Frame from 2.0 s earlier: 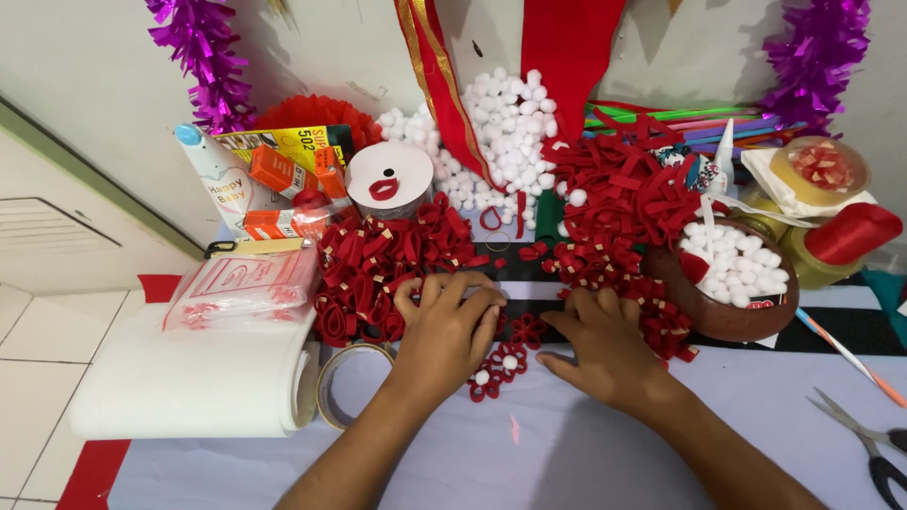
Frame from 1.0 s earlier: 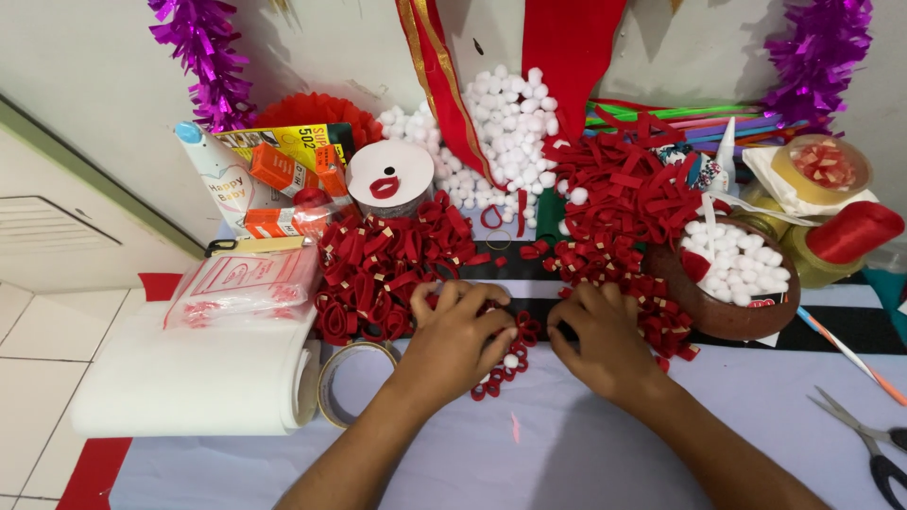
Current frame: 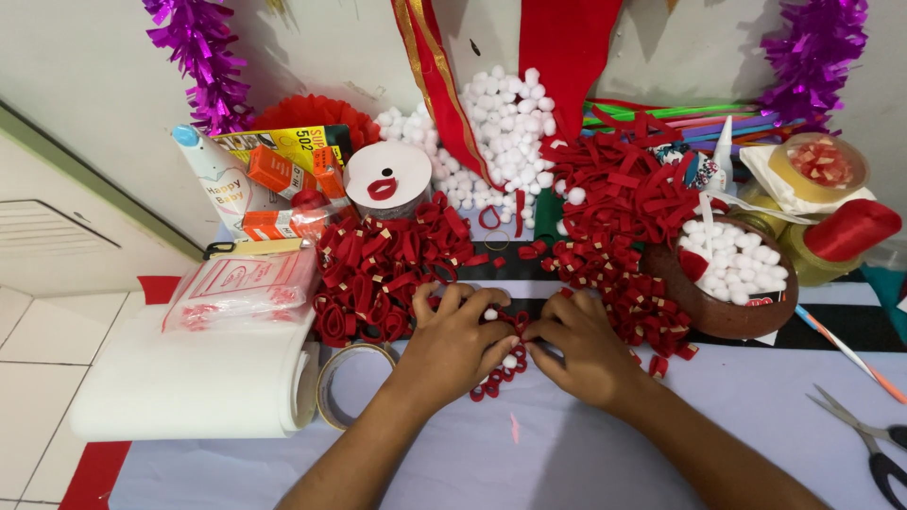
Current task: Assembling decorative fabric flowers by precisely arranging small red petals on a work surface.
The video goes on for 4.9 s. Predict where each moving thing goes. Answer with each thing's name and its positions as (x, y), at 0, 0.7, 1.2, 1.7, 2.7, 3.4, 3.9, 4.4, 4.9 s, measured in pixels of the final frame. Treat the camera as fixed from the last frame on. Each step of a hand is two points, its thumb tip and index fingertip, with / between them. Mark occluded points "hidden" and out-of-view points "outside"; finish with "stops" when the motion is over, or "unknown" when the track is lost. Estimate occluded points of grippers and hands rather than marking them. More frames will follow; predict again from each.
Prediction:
left hand: (515, 338)/(503, 337) (505, 328)/(503, 323) (516, 336)/(509, 327) (492, 312)/(505, 303) (488, 330)/(514, 328) (450, 288)/(478, 266) (445, 303)/(460, 292) (435, 285)/(455, 274) (434, 262)/(449, 256)
right hand: (529, 345)/(530, 343) (548, 326)/(549, 325) (548, 326)/(548, 322) (554, 325)/(533, 314) (557, 327)/(549, 330) (567, 306)/(549, 294) (687, 250)/(707, 234) (710, 258)/(703, 251) (726, 249)/(728, 240)

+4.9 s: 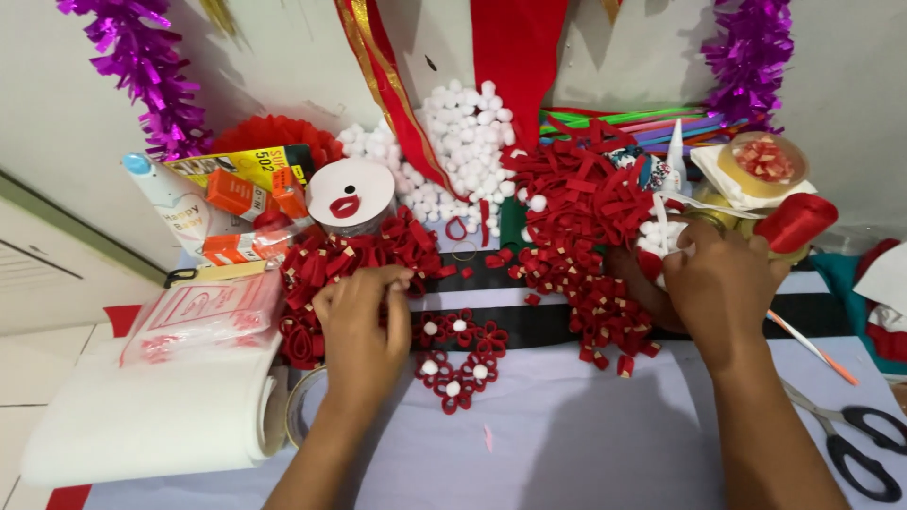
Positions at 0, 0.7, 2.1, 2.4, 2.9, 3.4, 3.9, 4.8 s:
left hand: (395, 288)/(411, 280) (412, 336)/(427, 341) (432, 322)/(442, 317) (435, 323)/(441, 320) (427, 318)/(437, 315) (436, 324)/(445, 321) (454, 339)/(470, 331) (456, 340)/(470, 329)
right hand: (685, 253)/(687, 244) (682, 245)/(682, 236) (503, 332)/(494, 319) (495, 335)/(484, 326) (497, 337)/(487, 331) (511, 330)/(489, 335) (515, 329)/(491, 328) (526, 326)/(521, 335)

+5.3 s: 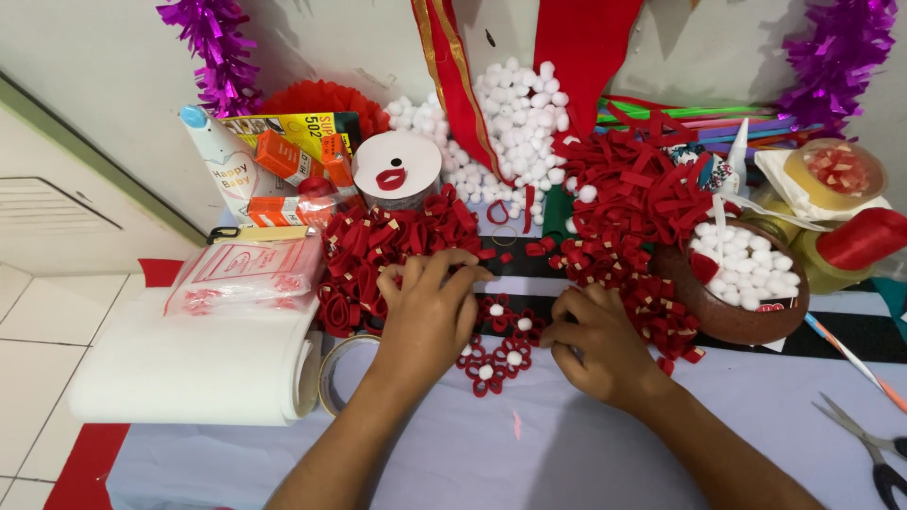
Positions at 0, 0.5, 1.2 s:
right hand: (554, 336)/(548, 347) (585, 302)/(573, 303) (608, 273)/(610, 269)

